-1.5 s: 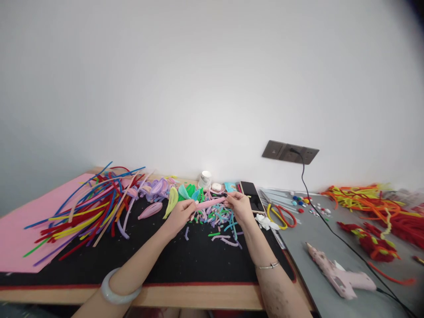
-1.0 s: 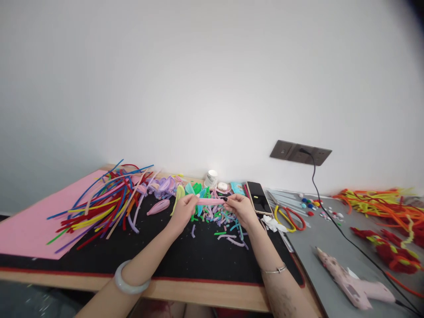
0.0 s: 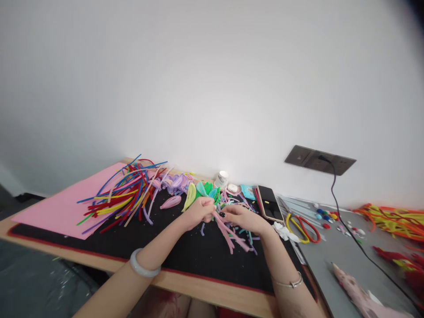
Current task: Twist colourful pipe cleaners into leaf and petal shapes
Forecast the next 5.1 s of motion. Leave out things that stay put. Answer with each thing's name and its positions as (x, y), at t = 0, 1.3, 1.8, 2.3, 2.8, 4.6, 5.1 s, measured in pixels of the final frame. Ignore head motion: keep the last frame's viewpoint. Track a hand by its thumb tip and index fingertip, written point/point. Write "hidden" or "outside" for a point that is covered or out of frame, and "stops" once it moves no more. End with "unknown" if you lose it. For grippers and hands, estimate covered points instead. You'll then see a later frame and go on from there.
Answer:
bunch of pink pipe cleaners: (222, 224) (199, 189) (201, 183) (184, 178) (190, 181) (194, 183) (195, 183)
left hand: (219, 206)/(205, 208) (195, 179)/(186, 186) (203, 182)/(208, 185) (193, 178)/(194, 186) (197, 181)/(196, 191) (198, 188)/(197, 193) unknown
right hand: (222, 216)/(225, 219) (204, 198)/(214, 206) (205, 196)/(212, 203) (203, 190)/(202, 199) unknown

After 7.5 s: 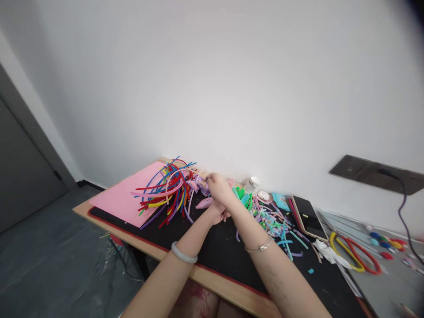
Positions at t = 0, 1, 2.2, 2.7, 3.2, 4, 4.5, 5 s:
bunch of pink pipe cleaners: hidden (230, 215) (236, 193) (243, 204) (251, 216) (244, 217) (247, 216) (259, 211)
single pink pipe cleaner: (199, 178) (252, 216) (251, 192) (253, 195) (255, 194) (255, 198) stops
left hand: (235, 194)/(230, 200) (243, 198)/(243, 202) (241, 195)/(242, 195) (245, 200)/(248, 192) (255, 217)/(257, 217) (262, 202)/(257, 213) (262, 204)/(259, 212) (263, 212)/(261, 219)
right hand: (209, 181)/(204, 184) (272, 235)/(266, 235) (266, 206)/(260, 209) (265, 207)/(259, 210) (262, 206)/(258, 213) (267, 203)/(264, 203) (265, 204)/(260, 204) (264, 206)/(266, 219)

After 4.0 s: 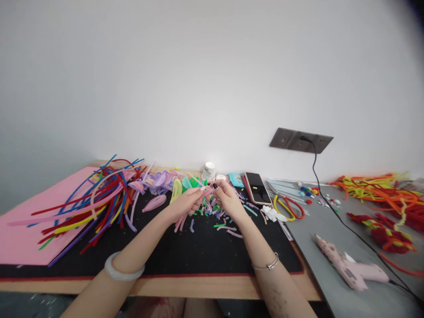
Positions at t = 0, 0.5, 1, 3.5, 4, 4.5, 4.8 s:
bunch of pink pipe cleaners: (192, 207) (195, 204) (208, 196) (206, 187) (209, 190) (207, 200) (210, 209)
single pink pipe cleaner: (202, 184) (202, 182) (203, 183) (202, 174) (206, 172) (215, 177) (221, 190)
left hand: (208, 186)/(207, 198) (209, 189)/(210, 196) (210, 196)/(210, 203) (207, 186)/(208, 192) (210, 188)/(206, 197) (208, 198)/(201, 208) (207, 209)/(200, 219)
right hand: (213, 186)/(212, 186) (211, 188)/(208, 189) (212, 190)/(215, 202) unknown

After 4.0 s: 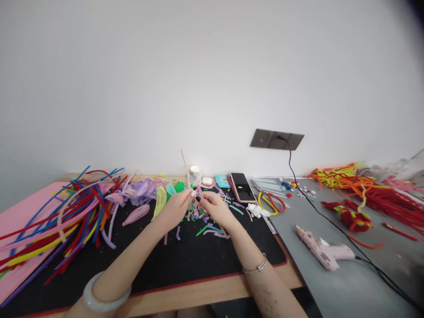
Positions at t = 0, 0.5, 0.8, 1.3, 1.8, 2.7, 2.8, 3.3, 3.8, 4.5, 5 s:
bunch of pink pipe cleaners: (193, 194) (191, 204) (195, 213) (198, 213) (198, 208) (198, 207) (198, 207) (193, 206) (193, 202) (196, 195) (197, 200)
single pink pipe cleaner: (189, 177) (198, 180) (205, 192) (210, 200) (213, 194) (218, 192) (218, 191) (217, 190) (216, 188) hidden hidden
left hand: (194, 192)/(191, 201) (193, 203)/(186, 213) (193, 213)/(186, 224) (195, 215)/(191, 225) (195, 212)/(189, 220) (194, 210)/(192, 217) (194, 210)/(191, 218) (187, 210)/(183, 217) (190, 205)/(182, 215) (200, 192)/(194, 201) (200, 198)/(190, 205)
right hand: (197, 199)/(200, 206) (210, 190)/(207, 195) (207, 194)/(205, 192) (209, 192)/(211, 198) (213, 189)/(214, 196) (218, 184)/(218, 193) (218, 185)/(219, 193) (218, 185)/(221, 189) (223, 182)/(224, 184) (208, 192)/(209, 194) (201, 199)/(199, 194)

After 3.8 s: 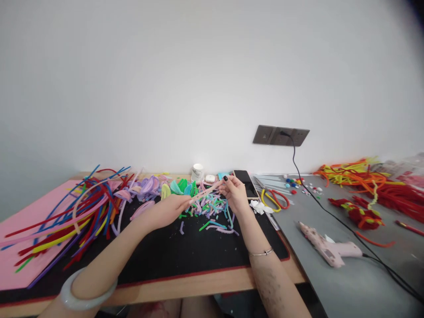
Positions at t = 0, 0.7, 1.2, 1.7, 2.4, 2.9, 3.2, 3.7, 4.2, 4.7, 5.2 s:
bunch of pink pipe cleaners: (195, 198) (198, 191) (199, 195) (201, 197) (196, 189) (195, 203) (197, 202) (204, 200) (202, 204) (197, 198) (192, 203)
left hand: (192, 201)/(185, 210) (201, 188)/(196, 197) (202, 193)/(192, 200) (202, 197)/(195, 207) (194, 190)/(189, 199) (198, 200)/(188, 208) (200, 200)/(191, 206) (203, 202)/(199, 211) unknown
right hand: (224, 178)/(225, 180) (209, 188)/(211, 190) (203, 195)/(200, 190) (202, 195)/(203, 201) (207, 193)/(208, 201) (195, 210)/(201, 199) (197, 201)/(202, 204) (203, 197)/(210, 202) (202, 192)/(209, 201) (198, 198)/(203, 204) (198, 205)/(202, 210)

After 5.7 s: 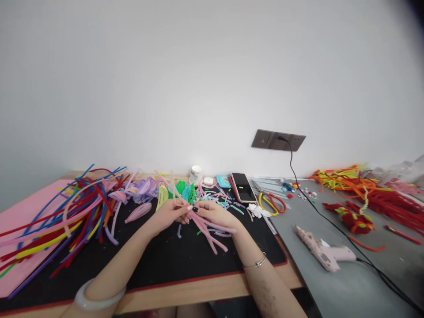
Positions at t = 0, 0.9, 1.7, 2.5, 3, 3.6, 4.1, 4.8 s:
bunch of pink pipe cleaners: (191, 211) (189, 211) (190, 214) (187, 208) (183, 202) (182, 197) (193, 203) (190, 201)
left hand: (195, 208)/(190, 212) (193, 208)/(186, 214) (193, 210)/(187, 221) (187, 204)/(180, 217) (184, 201)/(179, 215) (183, 194)/(182, 207) (194, 203)/(190, 216) (192, 201)/(192, 211)
right hand: (194, 211)/(198, 216) (192, 217)/(197, 219) (197, 213)/(199, 218) (200, 207)/(207, 212) (206, 198)/(212, 204) (201, 197)/(203, 201) (197, 200)/(201, 208) (197, 202)/(203, 209)

